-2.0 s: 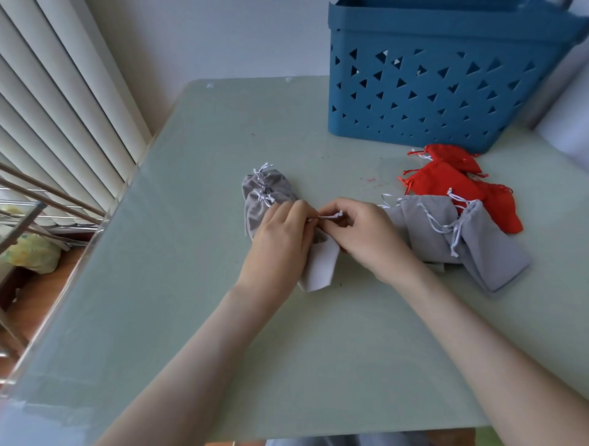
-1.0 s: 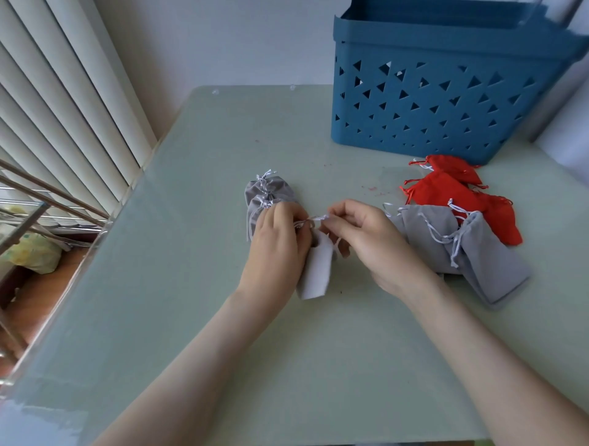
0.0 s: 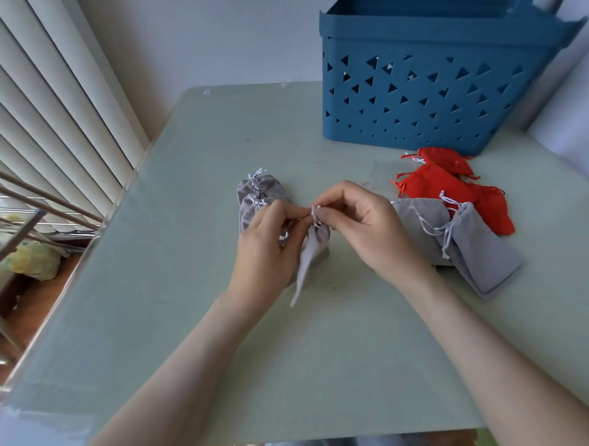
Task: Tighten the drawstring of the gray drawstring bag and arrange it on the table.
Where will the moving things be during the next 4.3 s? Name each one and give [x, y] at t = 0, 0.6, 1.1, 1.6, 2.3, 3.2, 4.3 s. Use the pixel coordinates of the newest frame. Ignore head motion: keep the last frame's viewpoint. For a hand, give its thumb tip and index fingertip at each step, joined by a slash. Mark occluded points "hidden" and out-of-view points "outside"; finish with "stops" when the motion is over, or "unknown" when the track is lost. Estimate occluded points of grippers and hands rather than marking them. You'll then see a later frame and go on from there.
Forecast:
gray drawstring bag: [309, 257] [310, 241] [337, 235] [302, 261] [289, 270] stops
gray drawstring bag: [424, 230] [424, 230] [424, 230] [424, 230] [446, 225] [449, 219] [364, 296]
stack of tied gray bags: [260, 195] [260, 195] [260, 195] [271, 187] [269, 183] stops
left hand: [308, 217]/[305, 214] [293, 213]/[283, 222] [292, 234]/[279, 246] [264, 206]/[261, 208] [270, 239]/[277, 202] [311, 221]/[316, 215] [324, 242]/[326, 252]
right hand: [314, 210]/[311, 208] [318, 198]/[315, 199] [334, 211]/[333, 208] [300, 242]/[305, 219] [396, 211]/[401, 198] [393, 178]/[396, 145] [366, 211]/[357, 215]

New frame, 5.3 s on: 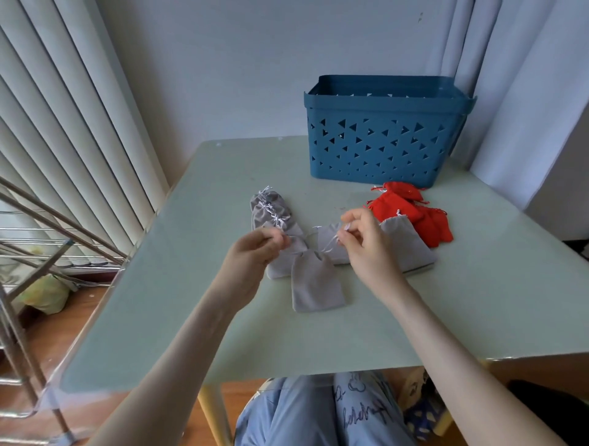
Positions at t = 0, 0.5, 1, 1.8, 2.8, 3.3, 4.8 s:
gray drawstring bag: [316, 282] [311, 262] [319, 249] [302, 256] [310, 250] [315, 259] [325, 250]
left hand: [284, 238]/[284, 240] [301, 201]/[312, 214] [315, 208]/[317, 223] [285, 207]/[291, 218] [289, 223]/[292, 220] [292, 220]/[289, 221] [286, 202]/[288, 206]
right hand: [341, 232]/[342, 220] [295, 198]/[294, 197] [300, 196]/[298, 195] [295, 229]/[289, 214] [300, 223]/[306, 228] [298, 219]/[293, 225] [293, 221]/[293, 227]

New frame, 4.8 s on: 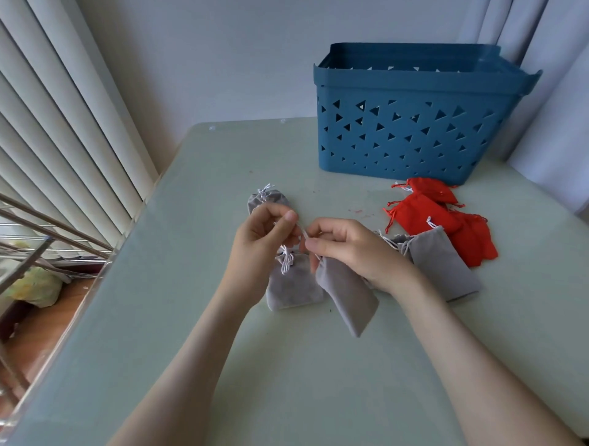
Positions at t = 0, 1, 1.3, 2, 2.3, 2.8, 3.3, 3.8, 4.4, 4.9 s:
gray drawstring bag: [348, 294] [332, 283] [330, 278] [319, 279] [318, 281] [315, 285] [317, 290] [316, 288] [308, 291] [315, 286]
left hand: [293, 215]/[295, 221] [317, 244]/[316, 250] [316, 235]/[309, 247] [308, 224]/[318, 237] [305, 229]/[316, 224] [304, 233]/[314, 242] [317, 240]/[322, 242] [300, 232]/[306, 248] [307, 232]/[315, 241] [308, 227]/[318, 232]
right hand: [302, 241]/[302, 251] [303, 232]/[308, 232] [310, 219]/[302, 222] [307, 235]/[306, 255] [319, 232]/[327, 253] [309, 238]/[301, 242] [309, 237]/[303, 231] [309, 235]/[313, 237] [307, 244]/[306, 252] [311, 231]/[313, 242]

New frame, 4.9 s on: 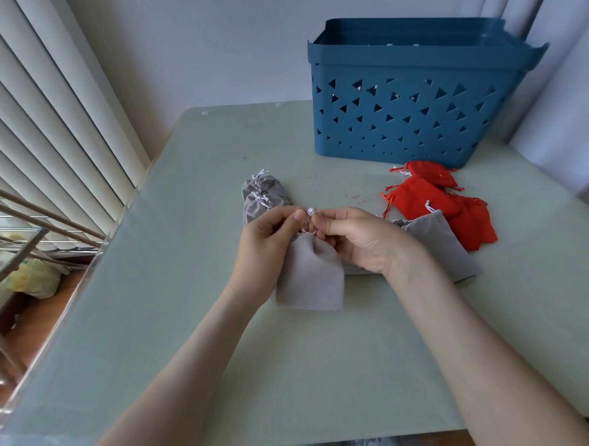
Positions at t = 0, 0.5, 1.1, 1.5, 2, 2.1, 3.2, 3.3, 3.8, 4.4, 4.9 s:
gray drawstring bag: [310, 273] [309, 279] [332, 277] [321, 272] [306, 269] [311, 267] [310, 246] [305, 244] [328, 226] [286, 271] [273, 286]
gray drawstring bag: [355, 269] [355, 269] [355, 269] [355, 269] [355, 269] [355, 269] [355, 269] [355, 269] [355, 269] [355, 269] [345, 250]
left hand: [303, 212]/[313, 217] [303, 225]/[310, 226] [309, 237]/[303, 239] [295, 229]/[291, 226] [291, 221]/[292, 222] [293, 220]/[294, 219] [273, 211]/[275, 214] [276, 215]/[274, 218] [285, 205]/[282, 233] [265, 207]/[264, 244] [254, 214]/[251, 221]
right hand: [306, 217]/[308, 228] [306, 233]/[305, 237] [309, 229]/[308, 233] [311, 217]/[297, 221] [301, 221]/[297, 220] [300, 218]/[299, 221] [314, 205]/[313, 209] [311, 198]/[312, 190] [336, 205]/[333, 179] [287, 251]/[281, 214] [341, 219]/[340, 215]

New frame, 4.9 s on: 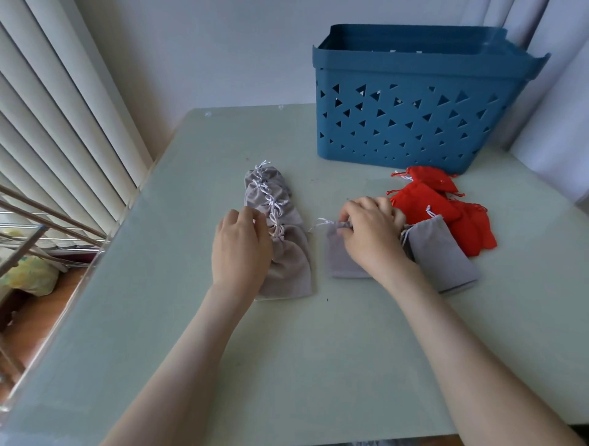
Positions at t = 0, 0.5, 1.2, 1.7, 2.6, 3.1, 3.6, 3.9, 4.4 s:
gray drawstring bag: [348, 253] [312, 247] [294, 250] [303, 252] [328, 274] [315, 266] [313, 262] [311, 272] [327, 268]
left hand: [257, 215]/[253, 222] [288, 196]/[302, 236] [259, 194]/[285, 206] [248, 196]/[251, 215] [344, 263]/[318, 274] [307, 214]/[335, 243] [296, 213]/[305, 239] [285, 204]/[296, 217] [301, 228]/[300, 228]
right hand: [342, 222]/[341, 218] [311, 216]/[313, 206] [329, 220]/[325, 226] [356, 211]/[349, 214] [296, 241]/[296, 235] [306, 214]/[300, 216] [318, 206]/[318, 204] [292, 240]/[283, 237] [305, 227]/[310, 232]

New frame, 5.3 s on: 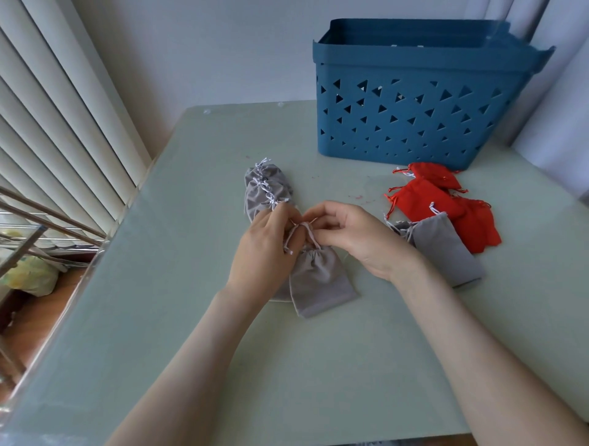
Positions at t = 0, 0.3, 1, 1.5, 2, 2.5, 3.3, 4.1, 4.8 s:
gray drawstring bag: [321, 280] [322, 280] [316, 250] [321, 266] [312, 260] [313, 259] [307, 251] [337, 272] [330, 265]
left hand: [300, 227]/[294, 224] [300, 222]/[299, 222] [298, 211]/[307, 218] [296, 206]/[296, 213] [300, 207]/[299, 224] [299, 207]/[303, 225] [298, 210]/[310, 211] [314, 225]/[317, 241] [297, 226]/[309, 234]
right hand: [304, 236]/[300, 223] [319, 216]/[311, 219] [303, 216]/[293, 213] [314, 220]/[307, 227] [300, 224]/[293, 208] [303, 215]/[303, 212] [306, 212]/[310, 229] [319, 204]/[325, 226] [306, 227]/[296, 211]

